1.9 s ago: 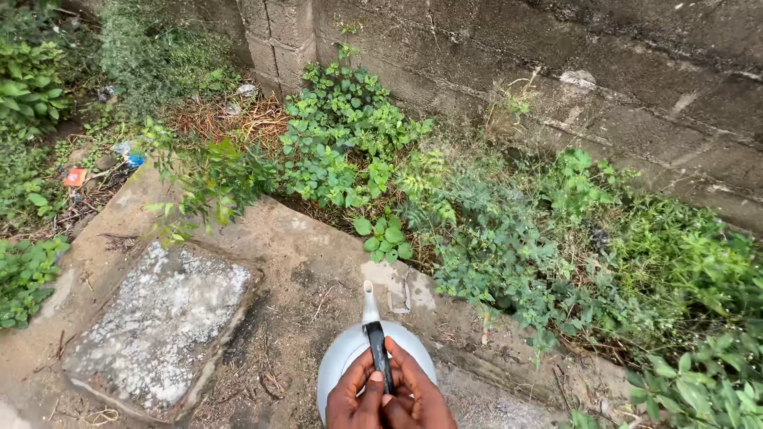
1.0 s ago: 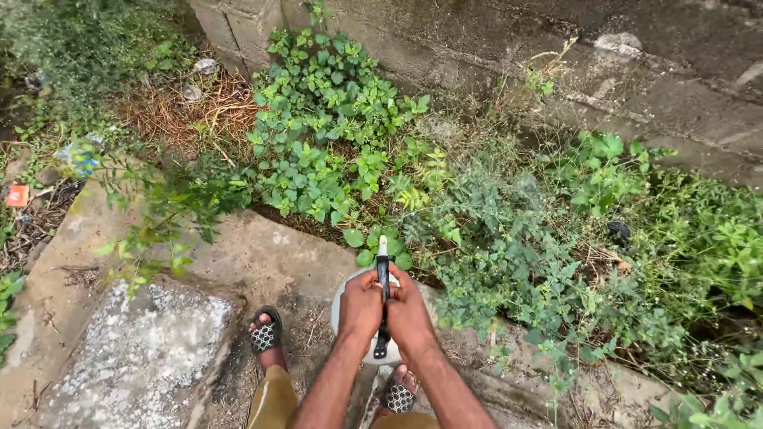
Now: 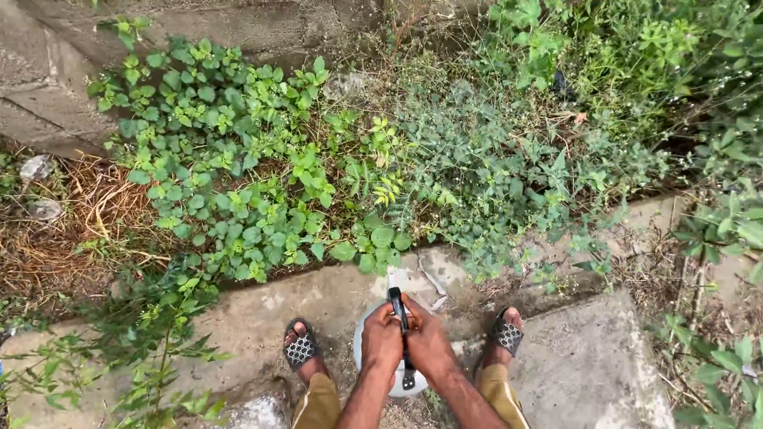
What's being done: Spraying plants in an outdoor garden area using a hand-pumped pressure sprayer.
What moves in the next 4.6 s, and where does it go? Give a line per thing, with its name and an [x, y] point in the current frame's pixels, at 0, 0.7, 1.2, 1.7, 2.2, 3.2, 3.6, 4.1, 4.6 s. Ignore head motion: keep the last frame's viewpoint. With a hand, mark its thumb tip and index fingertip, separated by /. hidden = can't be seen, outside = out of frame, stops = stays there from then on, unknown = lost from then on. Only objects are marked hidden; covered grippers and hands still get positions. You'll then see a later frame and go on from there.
silver kettle with black handle: [401, 347] [403, 358] [411, 352] [459, 319] [472, 315] [486, 326] [501, 314] [496, 294] [498, 293]
left hand: [397, 319]/[408, 307] [395, 333]/[404, 325] [420, 327]/[430, 320] [472, 291]/[486, 290] [495, 278]/[501, 281] [511, 293]/[517, 290] [520, 281]/[530, 278] [496, 251]/[504, 244] [484, 229]/[487, 224]
right hand: [400, 331]/[402, 296] [400, 345]/[400, 308] [423, 344]/[428, 303] [468, 310]/[483, 273] [484, 295]/[492, 262] [504, 311]/[516, 281] [514, 299]/[523, 263] [513, 269]/[506, 227] [498, 238]/[485, 205]

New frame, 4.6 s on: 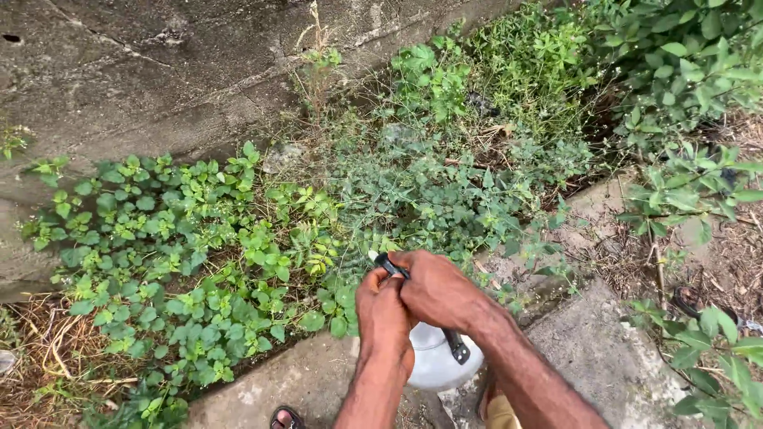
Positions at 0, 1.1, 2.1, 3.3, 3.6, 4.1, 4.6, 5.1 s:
silver kettle with black handle: [427, 334] [424, 345] [430, 382] [448, 377] [456, 369] [474, 395] [471, 313] [475, 335]
left hand: [399, 275]/[402, 268] [407, 289]/[412, 276] [410, 356]/[408, 340] [438, 334]/[439, 306] [449, 337]/[453, 315] [474, 347]/[477, 324] [489, 261]/[498, 253] [489, 287]/[496, 283]
right hand: [406, 284]/[392, 253] [408, 301]/[392, 266] [424, 370]/[398, 341] [446, 343]/[425, 301] [463, 355]/[439, 305] [483, 357]/[471, 313] [493, 284]/[489, 239] [499, 297]/[490, 268]

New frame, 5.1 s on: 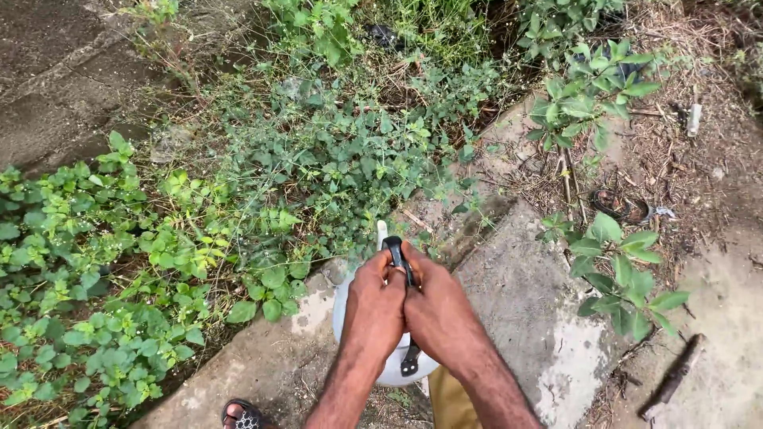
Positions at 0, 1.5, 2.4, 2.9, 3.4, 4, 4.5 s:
silver kettle with black handle: [391, 322] [392, 342] [337, 338] [303, 326] [338, 326] [350, 315] [358, 293]
left hand: [397, 269]/[407, 262] [392, 289]/[406, 283] [339, 286]/[349, 285] [296, 273]/[308, 262] [339, 278]/[344, 277] [361, 265]/[365, 262] [366, 243]/[371, 239]
right hand: [404, 280]/[395, 249] [395, 302]/[392, 260] [347, 314]/[343, 258] [310, 299]/[300, 243] [356, 299]/[351, 247] [366, 284]/[371, 241] [380, 271]/[372, 217]

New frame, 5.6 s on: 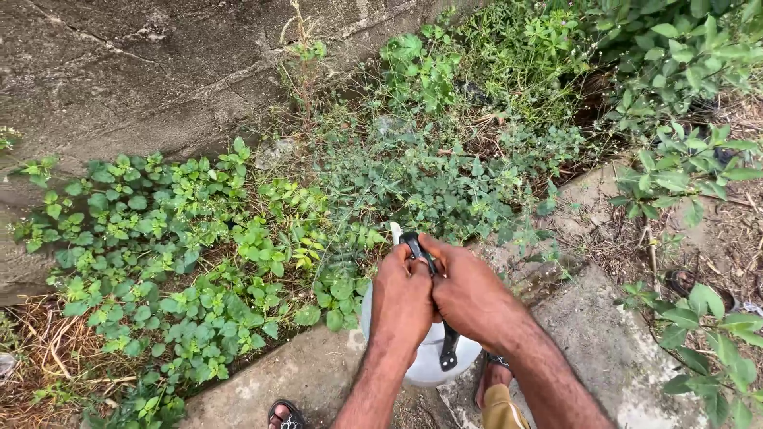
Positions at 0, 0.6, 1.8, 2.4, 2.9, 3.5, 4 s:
silver kettle with black handle: [423, 322] [409, 306] [222, 403] [260, 398] [322, 356] [453, 308] [433, 292]
left hand: [421, 264]/[431, 255] [381, 250]/[391, 240] [195, 365]/[204, 352] [237, 357]/[247, 349] [338, 283]/[360, 265] [451, 241]/[460, 231] [453, 219]/[449, 203]
right hand: [429, 280]/[422, 233] [388, 270]/[375, 226] [195, 384]/[179, 348] [256, 376]/[234, 330] [351, 312]/[336, 266] [452, 258]/[433, 225] [446, 235]/[429, 204]

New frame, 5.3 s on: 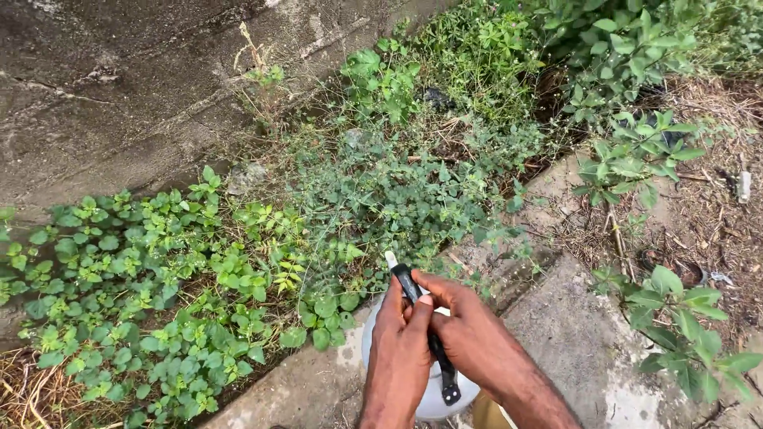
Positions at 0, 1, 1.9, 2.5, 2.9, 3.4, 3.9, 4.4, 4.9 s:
silver kettle with black handle: [423, 354] [390, 387] [368, 365] [391, 366] [432, 370] [456, 372] [405, 387] [287, 426] outside
left hand: [425, 300]/[420, 279] [380, 333]/[378, 313] [372, 316]/[370, 294] [436, 331]/[413, 303] [450, 335]/[425, 310] [448, 336]/[448, 323] [365, 349]/[380, 336] [241, 423]/[258, 389] outside
right hand: [427, 314]/[416, 275] [386, 349]/[372, 306] [375, 334]/[361, 289] [430, 343]/[434, 300] [474, 328]/[466, 298] [486, 347]/[467, 308] [418, 350]/[395, 311] [307, 383]/[279, 350] outside

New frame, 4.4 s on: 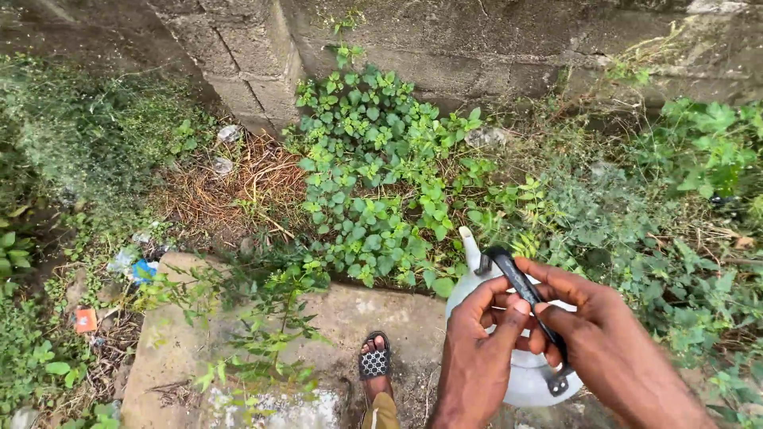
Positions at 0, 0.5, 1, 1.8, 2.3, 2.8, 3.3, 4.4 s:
silver kettle with black handle: [516, 331] [416, 307] [363, 273] [443, 279] [379, 248] [373, 232] [388, 243] [407, 277]
left hand: [527, 302]/[534, 289] [352, 264]/[403, 259] [303, 251]/[346, 229] [375, 260]/[403, 259] [360, 195]/[382, 201] [346, 183]/[359, 186] [356, 186]/[372, 187] [426, 217]/[437, 234]
right hand: [540, 315]/[521, 271] [410, 300]/[382, 270] [345, 269]/[316, 249] [439, 256]/[427, 231] [367, 210]/[364, 191] [359, 197]/[344, 175] [362, 196]/[348, 185] [427, 238]/[427, 211]

